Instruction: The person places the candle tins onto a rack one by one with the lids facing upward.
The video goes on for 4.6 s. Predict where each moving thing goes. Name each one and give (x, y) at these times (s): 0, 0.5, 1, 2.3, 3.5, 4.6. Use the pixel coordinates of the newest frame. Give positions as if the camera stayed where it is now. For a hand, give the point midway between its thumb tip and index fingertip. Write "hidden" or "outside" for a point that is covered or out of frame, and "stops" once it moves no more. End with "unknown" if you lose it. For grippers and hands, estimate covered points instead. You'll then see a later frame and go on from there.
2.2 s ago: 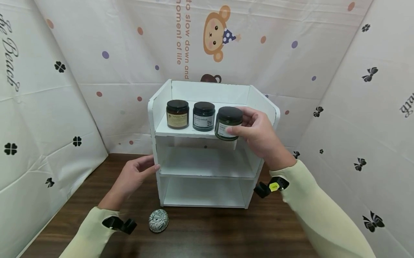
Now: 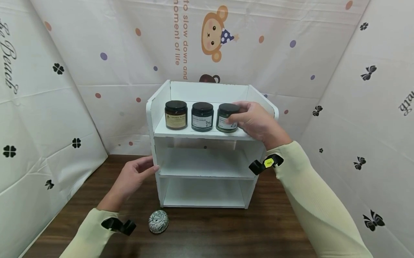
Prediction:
right hand: (228, 115) (233, 112) (236, 117) (217, 173) (176, 219) (155, 222)

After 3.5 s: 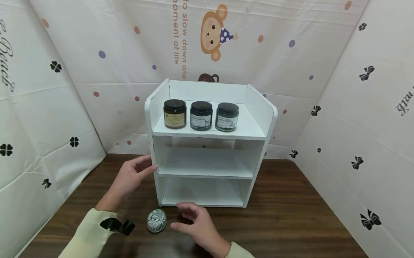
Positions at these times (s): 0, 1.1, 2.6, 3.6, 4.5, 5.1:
right hand: (174, 218) (153, 221) stops

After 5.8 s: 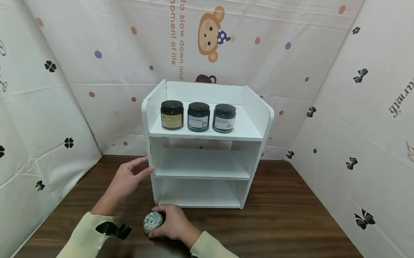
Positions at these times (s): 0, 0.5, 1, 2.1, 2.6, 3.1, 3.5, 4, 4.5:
leaf-patterned candle tin: (153, 223) (153, 224) (153, 224) (155, 220) (157, 216) (159, 212) (159, 210) (160, 206) (162, 203)
right hand: (149, 226) (149, 227) (149, 227) (152, 222) (154, 219) (156, 213) (157, 211) (159, 207) (160, 205)

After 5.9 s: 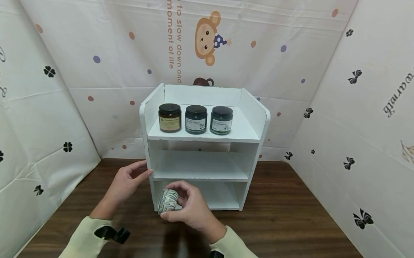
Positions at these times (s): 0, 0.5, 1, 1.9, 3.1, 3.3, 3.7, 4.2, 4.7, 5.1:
leaf-patterned candle tin: (168, 202) (169, 201) (169, 198) (170, 195) (172, 193) stops
right hand: (163, 204) (164, 202) (166, 198) (167, 195) (171, 195) (170, 194) (169, 193) (170, 191) stops

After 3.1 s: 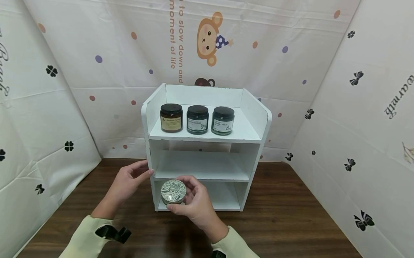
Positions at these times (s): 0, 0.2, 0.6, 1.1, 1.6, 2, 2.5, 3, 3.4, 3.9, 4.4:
leaf-patterned candle tin: (173, 193) (174, 193) (173, 192) (174, 191) (173, 192) (175, 191) (176, 190) (183, 185) (190, 180) (199, 174) (214, 163)
right hand: (172, 195) (172, 194) (171, 193) (171, 190) (171, 191) (173, 190) (176, 190) (182, 185) (190, 180) (199, 173) (216, 162)

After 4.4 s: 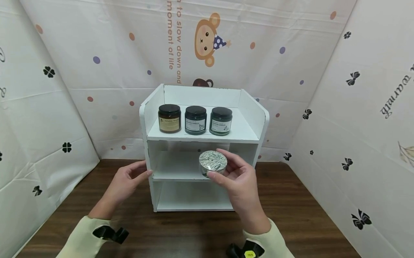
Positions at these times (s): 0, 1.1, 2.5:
leaf-patterned candle tin: (212, 163) (241, 139) hidden
right hand: (214, 162) (243, 138) unknown

